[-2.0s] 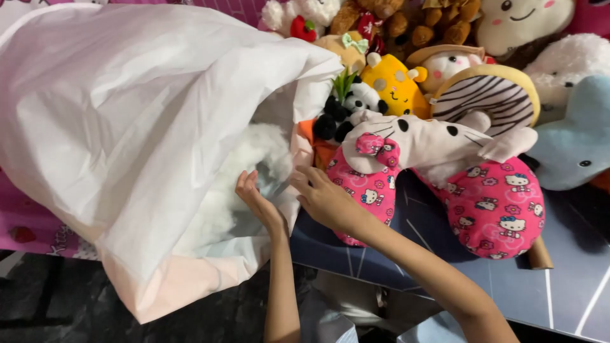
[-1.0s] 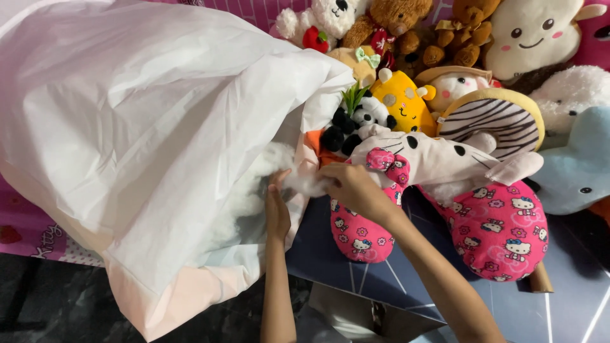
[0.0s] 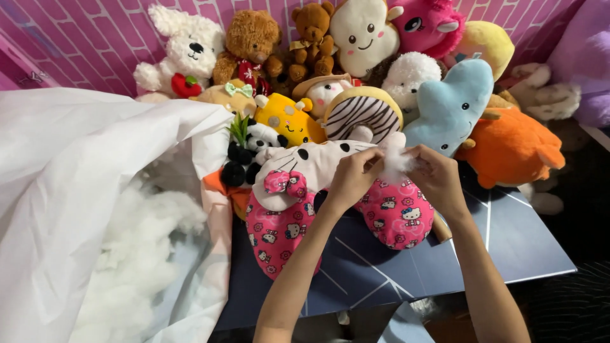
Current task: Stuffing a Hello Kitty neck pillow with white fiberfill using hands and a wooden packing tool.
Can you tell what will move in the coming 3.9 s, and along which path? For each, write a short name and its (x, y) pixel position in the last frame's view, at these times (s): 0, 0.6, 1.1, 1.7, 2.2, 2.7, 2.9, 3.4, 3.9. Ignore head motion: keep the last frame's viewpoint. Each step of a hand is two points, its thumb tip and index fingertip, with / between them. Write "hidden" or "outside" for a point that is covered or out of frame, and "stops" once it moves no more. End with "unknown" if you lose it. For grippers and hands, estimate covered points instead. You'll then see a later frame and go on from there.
left hand: (393, 159)/(390, 163) (384, 153)/(384, 149) (383, 152)/(384, 146) (376, 150)/(378, 148) (383, 157)/(384, 154) (375, 155)/(377, 148) stops
right hand: (396, 166)/(401, 159) (403, 186)/(389, 172) (391, 169)/(388, 155) (392, 164)/(389, 150) (400, 151)/(404, 147) (390, 154)/(395, 146) (392, 148)/(386, 137) (383, 167)/(381, 134) (395, 156)/(391, 140)

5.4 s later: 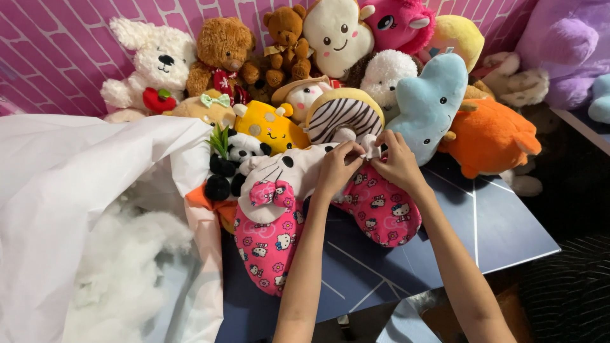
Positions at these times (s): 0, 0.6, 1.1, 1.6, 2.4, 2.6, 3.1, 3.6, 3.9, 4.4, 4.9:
pink and white Hello Kitty neck pillow: (313, 173) (313, 174) (311, 174) (313, 174) (313, 174) (313, 174) (321, 178) (318, 180) (318, 177) (312, 174) (308, 154)
left hand: (363, 159)/(364, 155) (365, 162)/(367, 159) (365, 163)/(366, 160) (364, 162)/(363, 160) (367, 163)/(364, 150) (371, 167)/(369, 146) (336, 134)/(336, 124) (337, 184)/(340, 161) (321, 172)/(317, 150) (297, 188)/(278, 170) (281, 169)/(268, 145)
right hand: (378, 161)/(378, 145) (381, 160)/(380, 144) (381, 164)/(383, 156) (378, 153)/(382, 151) (373, 147)/(382, 125) (385, 152)/(381, 139) (386, 153)/(395, 130) (351, 187)/(359, 182) (342, 170)/(337, 153) (320, 189)/(328, 152) (318, 163)/(327, 129)

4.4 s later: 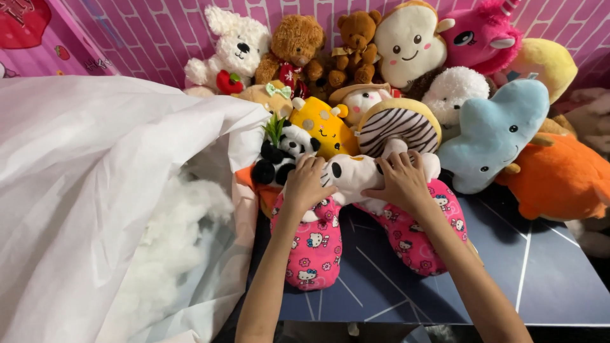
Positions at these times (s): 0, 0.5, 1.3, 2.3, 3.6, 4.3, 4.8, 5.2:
pink and white Hello Kitty neck pillow: (357, 179) (359, 158) (357, 181) (354, 182) (358, 181) stops
wooden packing rod: hidden (467, 243) (467, 243) hidden (430, 182) (409, 197) (426, 193) (401, 201)
left hand: (339, 189)/(324, 168) (328, 167)/(322, 143) (338, 191)/(327, 159) (338, 200)/(320, 168) (369, 180)/(376, 154) (369, 180)/(370, 184) (375, 185)/(372, 185) (377, 184)/(373, 185)
right hand: (362, 195)/(378, 160) (366, 169)/(383, 137) (383, 192)/(376, 159) (376, 201)/(369, 153) (456, 163)/(457, 181) (411, 199)/(409, 203) (432, 194)/(429, 201) (394, 201)/(396, 203)

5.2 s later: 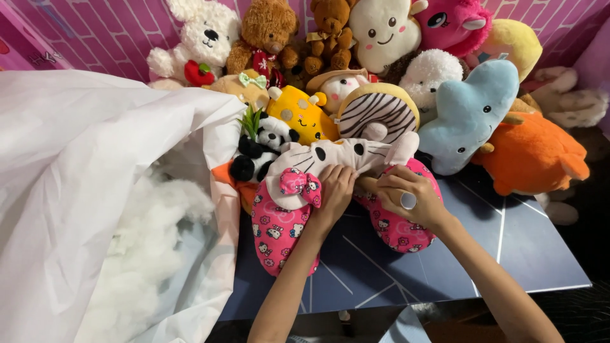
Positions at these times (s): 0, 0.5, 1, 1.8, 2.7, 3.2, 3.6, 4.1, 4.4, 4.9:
wooden packing rod: (383, 191) (404, 190) (387, 190) (399, 185) (377, 180) (387, 170) (373, 183) (387, 173) (394, 183) (387, 182)
left hand: (358, 173)/(354, 175) (351, 179)/(351, 174) (342, 181)/(350, 175) (348, 182)/(353, 172) (357, 184)/(351, 177) (352, 178)/(351, 177) (347, 177)/(349, 172) (352, 181)/(352, 173) stops
right hand: (376, 191)/(378, 192) (407, 188)/(404, 190) (386, 191)/(385, 194) (392, 189)/(392, 188) (369, 176)/(372, 180) (379, 166)/(384, 169) (361, 180)/(366, 185) (379, 169)/(382, 172) (391, 180)/(389, 185) (378, 179)/(380, 184)

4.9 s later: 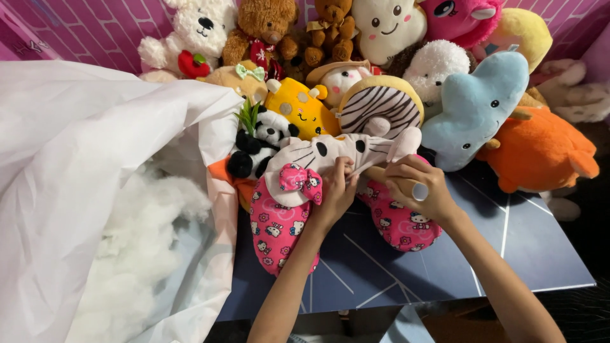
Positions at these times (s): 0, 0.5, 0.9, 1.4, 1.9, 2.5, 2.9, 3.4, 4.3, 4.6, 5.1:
wooden packing rod: (393, 180) (383, 189) (394, 187) (392, 194) (376, 193) (408, 178) (410, 175) (495, 175) (448, 236) stops
left hand: (358, 176)/(352, 165) (350, 181)/(354, 160) (349, 176)/(347, 154) (352, 177)/(349, 156) (353, 177)/(351, 157) (352, 175)/(352, 154) (355, 176)/(354, 164) (353, 176)/(356, 173) (358, 176)/(361, 169) (331, 193)/(334, 174) (144, 261)/(148, 237)
right hand: (383, 177)/(385, 182) (374, 190)/(375, 190) (394, 190)/(391, 187) (393, 197)/(396, 204) (367, 198)/(364, 194) (402, 180)/(400, 180) (401, 174)/(398, 178) (515, 169)/(503, 164) (478, 230)/(464, 201) (499, 210)/(495, 200) (218, 222)/(192, 203)

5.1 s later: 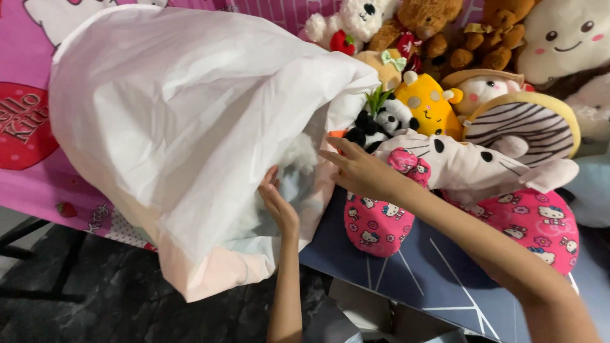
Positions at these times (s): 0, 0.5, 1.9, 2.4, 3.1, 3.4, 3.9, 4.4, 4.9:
larger clump of white fiberfill: hidden hidden (469, 164) (495, 185) (507, 187) (504, 191) (510, 192) hidden hidden
left hand: (266, 185)/(272, 169) (281, 182)/(270, 169) (440, 168)/(463, 155) (484, 192)/(485, 169) (505, 210)/(487, 205) (501, 212)/(483, 203) (516, 214)/(497, 208) (508, 214)/(501, 205) (505, 217)/(490, 216)
right hand: (332, 176)/(320, 153) (281, 157)/(283, 130) (475, 181)/(486, 151) (515, 199)/(496, 188) (526, 193)/(519, 192) (506, 198)/(525, 205) (507, 200)/(516, 200) (519, 204)/(523, 197) (511, 199)/(520, 205)

